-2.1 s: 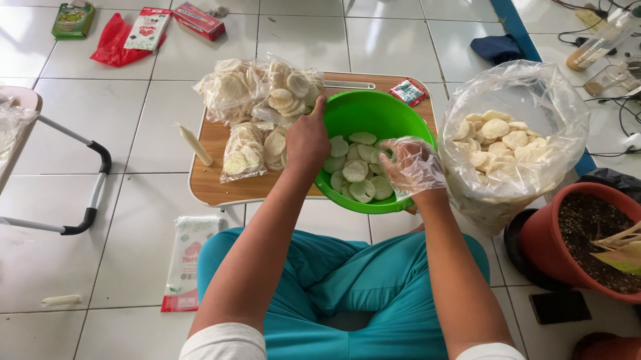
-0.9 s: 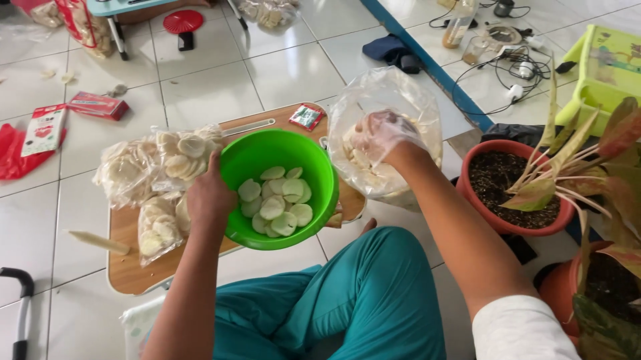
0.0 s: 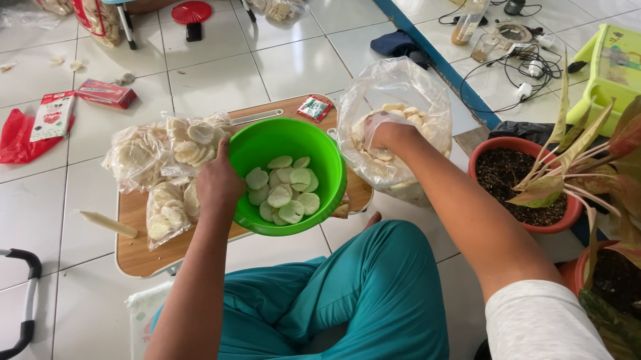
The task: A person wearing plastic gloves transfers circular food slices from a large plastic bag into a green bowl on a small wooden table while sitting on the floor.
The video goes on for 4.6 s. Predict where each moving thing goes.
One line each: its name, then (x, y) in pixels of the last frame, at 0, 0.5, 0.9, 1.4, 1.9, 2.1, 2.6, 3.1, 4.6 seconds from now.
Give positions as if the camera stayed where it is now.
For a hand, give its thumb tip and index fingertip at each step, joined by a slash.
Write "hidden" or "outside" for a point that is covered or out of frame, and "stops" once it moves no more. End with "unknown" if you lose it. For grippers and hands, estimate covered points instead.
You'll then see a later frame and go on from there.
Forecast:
round pale food slice: hidden (354, 92) (282, 180) (293, 191) (304, 202) (308, 206) stops
right hand: (368, 134)/(378, 135) (365, 87)/(366, 74) (282, 181)/(271, 167) (298, 179)/(286, 172) (282, 181)/(278, 180) (302, 160)/(300, 157) (376, 127)/(378, 129) (376, 133)/(377, 132) (385, 112)/(387, 117)

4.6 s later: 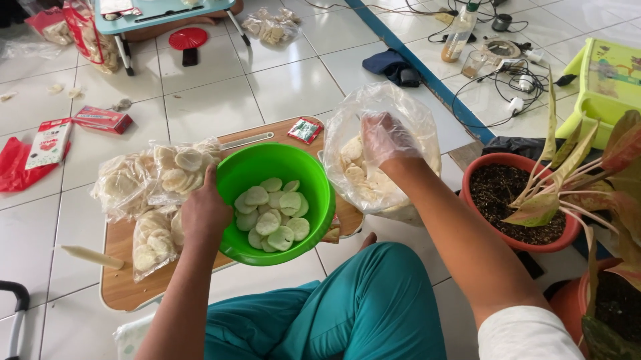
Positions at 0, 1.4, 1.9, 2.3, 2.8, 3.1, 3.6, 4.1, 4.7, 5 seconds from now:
round pale food slice: hidden hidden hidden hidden hidden hidden (294, 173) (293, 187) (292, 200) (292, 200)
right hand: (372, 129)/(374, 134) (283, 204)/(269, 200) (333, 138)/(341, 150) (370, 137)/(375, 143) (364, 149)/(370, 149) (366, 139)/(370, 142) (286, 177)/(283, 162) (283, 200)/(277, 193) (326, 137)/(323, 128) (354, 130)/(365, 126)

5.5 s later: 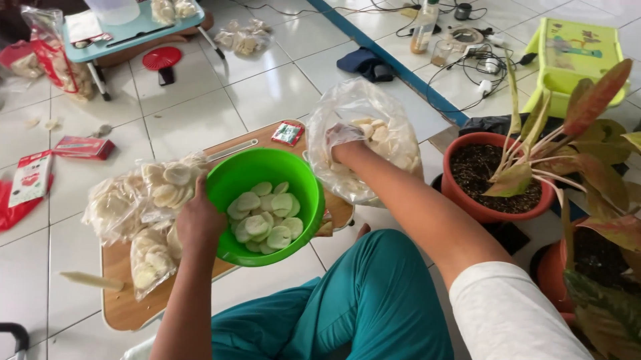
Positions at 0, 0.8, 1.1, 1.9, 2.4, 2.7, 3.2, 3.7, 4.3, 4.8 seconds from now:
left hand: (221, 217)/(203, 176) (222, 220)/(204, 181) (214, 215)/(201, 179) (210, 209)/(199, 176) (211, 212)/(198, 175) (214, 213)/(198, 175) (219, 218)/(199, 178) (218, 217)/(200, 179) (215, 219)/(200, 180) (211, 213)/(198, 177)
right hand: (334, 145)/(336, 139) (340, 135)/(344, 141) (342, 124)/(342, 126) (279, 208)/(262, 186) (281, 179)/(281, 180) (339, 124)/(345, 130) (350, 153)/(354, 155) (343, 149)/(349, 150) (345, 138)/(350, 138) (283, 169)/(276, 169)

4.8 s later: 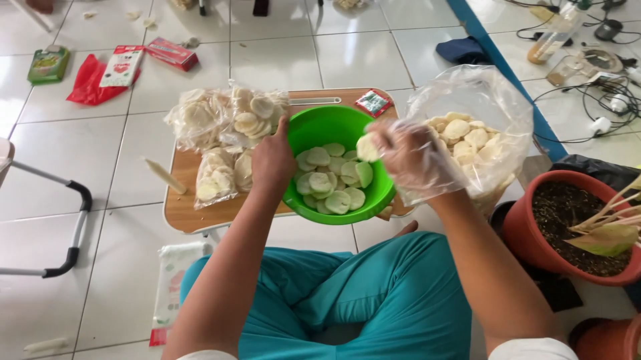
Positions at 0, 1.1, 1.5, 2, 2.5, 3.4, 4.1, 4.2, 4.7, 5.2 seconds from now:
green plastic bowl: (339, 164) (331, 168) (324, 168) (326, 170) (330, 169) (334, 164) (330, 167) stops
round pale food slice: (368, 148) (348, 184) stops
right hand: (380, 137)/(372, 134) (382, 140)/(381, 137) (421, 110)/(421, 113) (414, 125)/(420, 128) (440, 110)/(445, 107) (341, 171)/(335, 162) (435, 131)/(427, 130) (452, 135)/(449, 138) (449, 157)/(452, 146) (439, 163)/(447, 146)

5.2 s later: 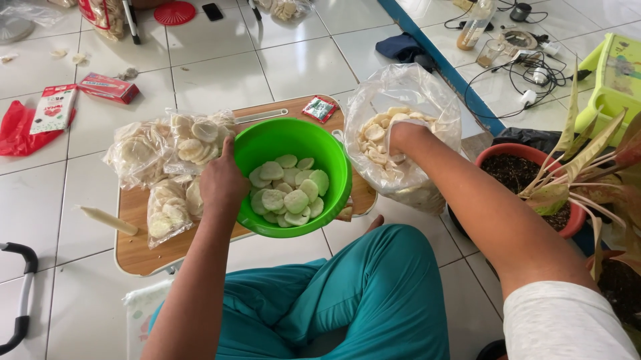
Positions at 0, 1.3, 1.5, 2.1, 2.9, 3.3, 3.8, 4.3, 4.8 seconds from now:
round pale food slice: hidden hidden (359, 107) (289, 184) stops
right hand: (396, 155)/(401, 138) (398, 108)/(397, 106) (372, 108)/(370, 100) (282, 174)/(305, 165) (298, 182)/(295, 165) (304, 166)/(295, 156) (374, 152)/(382, 145) (376, 148)/(382, 146) (307, 160)/(309, 148)

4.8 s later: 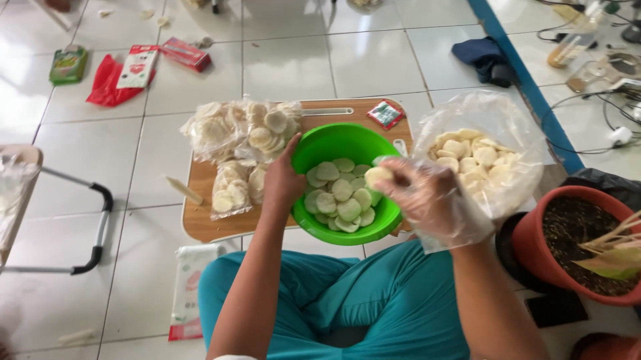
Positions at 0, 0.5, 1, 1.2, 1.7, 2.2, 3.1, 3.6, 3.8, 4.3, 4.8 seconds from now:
round pale food slice: (379, 178) (335, 205) (335, 205) (335, 205) (335, 205) (335, 205) (335, 205) hidden hidden hidden hidden
round pale food slice: hidden hidden hidden hidden hidden hidden (393, 171) (336, 188) stops
right hand: (377, 179)/(381, 167) (339, 196)/(348, 181) (343, 191)/(343, 183) (364, 186)/(361, 185) (457, 166)/(461, 170) (459, 159)/(466, 159) (393, 164)/(393, 158) (349, 183)/(343, 171) (348, 183)/(343, 175) (363, 177)/(356, 168) (453, 141)/(460, 145)

